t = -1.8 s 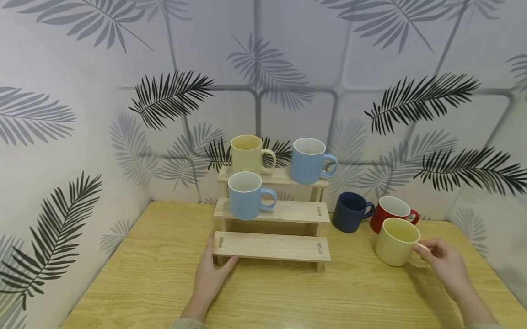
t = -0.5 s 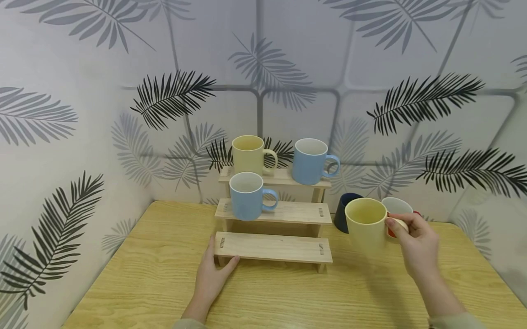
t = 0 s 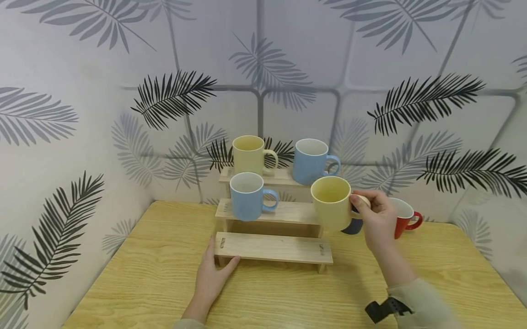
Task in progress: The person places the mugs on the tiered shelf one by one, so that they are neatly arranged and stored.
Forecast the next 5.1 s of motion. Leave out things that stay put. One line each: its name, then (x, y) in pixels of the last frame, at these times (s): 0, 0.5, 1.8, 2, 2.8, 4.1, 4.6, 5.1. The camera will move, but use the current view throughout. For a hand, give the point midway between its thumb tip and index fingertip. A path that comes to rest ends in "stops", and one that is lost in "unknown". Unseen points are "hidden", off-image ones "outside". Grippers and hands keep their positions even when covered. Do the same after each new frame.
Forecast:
pale yellow mug: (333, 203) (313, 195) (310, 199) stops
navy blue mug: (353, 226) (353, 226) (353, 226) (353, 226) (353, 226) (355, 214) (351, 220) (347, 222)
right hand: (346, 192) (328, 185) (327, 188) (328, 189) (358, 193) (360, 204) (354, 211) (352, 214)

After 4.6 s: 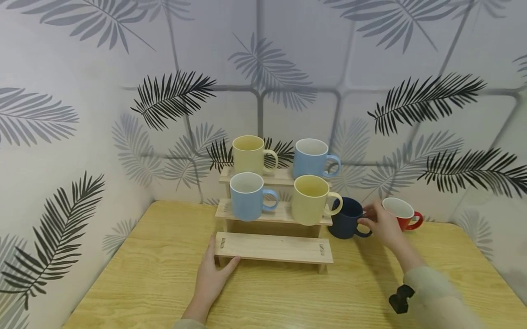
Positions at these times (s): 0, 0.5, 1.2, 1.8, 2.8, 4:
navy blue mug: (347, 218) (345, 220) (349, 230) (363, 245) (314, 244) (251, 238)
right hand: (354, 211) (352, 214) (360, 218) (376, 232) (333, 229) (271, 223)

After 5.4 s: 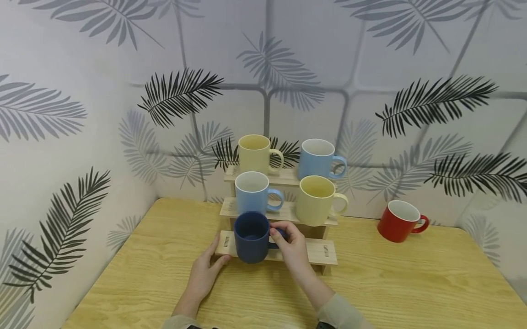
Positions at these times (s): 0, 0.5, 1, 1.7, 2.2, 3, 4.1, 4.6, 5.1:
red mug with white interior: (399, 221) (399, 221) (399, 221) (399, 221) (399, 221) (399, 221) (395, 224) (384, 229) (368, 243)
right hand: (270, 223) (277, 226) (290, 235) (339, 246) (379, 216) (401, 210) (397, 224) (387, 230) (375, 242)

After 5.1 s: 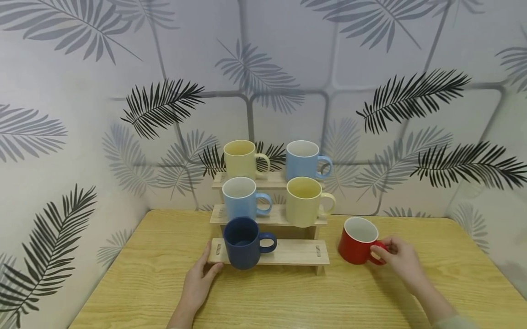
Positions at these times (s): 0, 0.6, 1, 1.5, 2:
red mug with white interior: (358, 240) (352, 255) (344, 254) (320, 248) (304, 242)
right hand: (365, 239) (357, 239) (355, 238) (335, 232) (321, 227)

